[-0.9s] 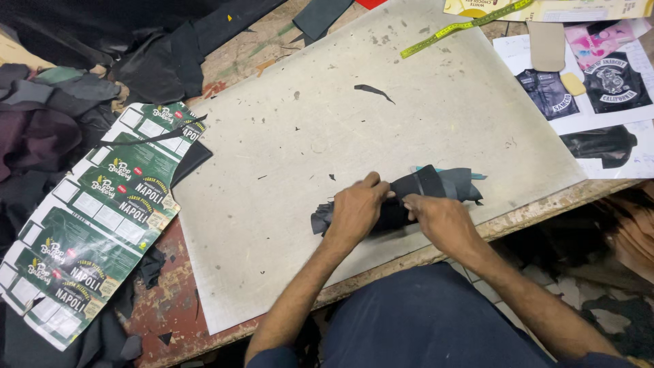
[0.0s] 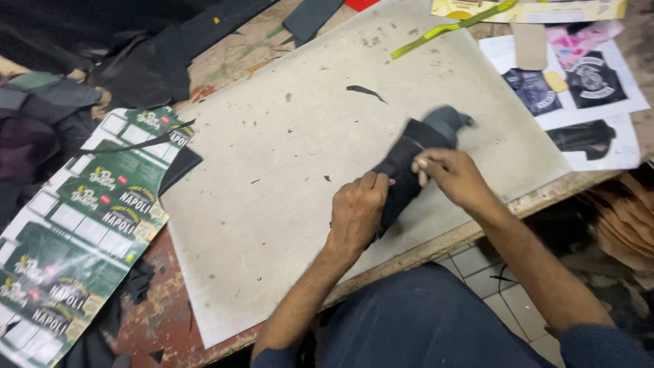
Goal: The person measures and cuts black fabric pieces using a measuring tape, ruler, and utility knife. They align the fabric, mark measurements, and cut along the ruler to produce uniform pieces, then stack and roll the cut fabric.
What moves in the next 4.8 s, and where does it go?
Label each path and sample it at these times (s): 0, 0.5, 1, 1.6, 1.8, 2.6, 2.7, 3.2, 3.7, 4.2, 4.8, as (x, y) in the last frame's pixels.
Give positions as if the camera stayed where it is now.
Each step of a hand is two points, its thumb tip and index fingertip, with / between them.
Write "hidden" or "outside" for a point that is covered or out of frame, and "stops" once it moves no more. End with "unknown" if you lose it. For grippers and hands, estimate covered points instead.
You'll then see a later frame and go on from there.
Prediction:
rolled bundle of black fabric: (403, 176) (380, 227) (384, 224) (382, 223) (384, 223) (381, 230) (381, 228) (377, 232) (383, 234) (368, 167) (370, 155)
pale yellow tailor's chalk: (555, 82) (555, 82) (555, 82) (555, 82) (555, 82) (555, 82) (555, 82) (555, 82) (555, 82) (550, 79) (410, 145)
left hand: (385, 186)/(378, 189) (368, 209)/(367, 208) (374, 236)/(373, 226) (379, 235)/(375, 228) (380, 239)/(377, 230) (381, 245)/(376, 238) (379, 243)/(375, 238) (366, 255)/(362, 252) (389, 257)/(356, 196) (372, 200)/(362, 145) (360, 190)/(339, 150)
right hand: (415, 162)/(410, 170) (371, 217)/(370, 214) (385, 231)/(384, 226) (398, 233)/(387, 223) (394, 231)/(388, 229) (382, 232)/(385, 235) (381, 231)/(383, 233) (375, 228)/(378, 227) (413, 212)/(412, 201) (543, 86)/(560, 62) (413, 148)/(410, 129)

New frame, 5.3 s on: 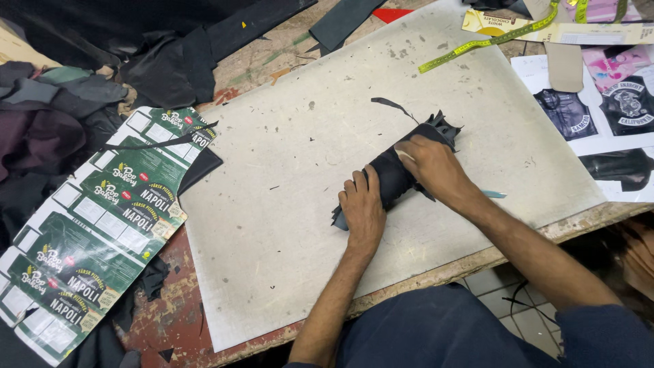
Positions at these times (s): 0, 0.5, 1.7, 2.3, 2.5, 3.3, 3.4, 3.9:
rolled bundle of black fabric: (393, 173) (395, 172) (394, 168) (386, 156) (356, 152) outside outside outside
pale yellow tailor's chalk: (407, 155) hidden (556, 132) (607, 147) stops
left hand: (368, 198)/(368, 168) (369, 197)/(367, 167) (367, 200)/(362, 166) (365, 190)/(349, 163) (339, 187)/(330, 165) outside/(601, 365) outside outside
right hand: (402, 159)/(399, 147) (425, 157)/(411, 150) (554, 134)/(560, 126) (577, 180)/(591, 165) (514, 261)/(509, 250) outside outside outside

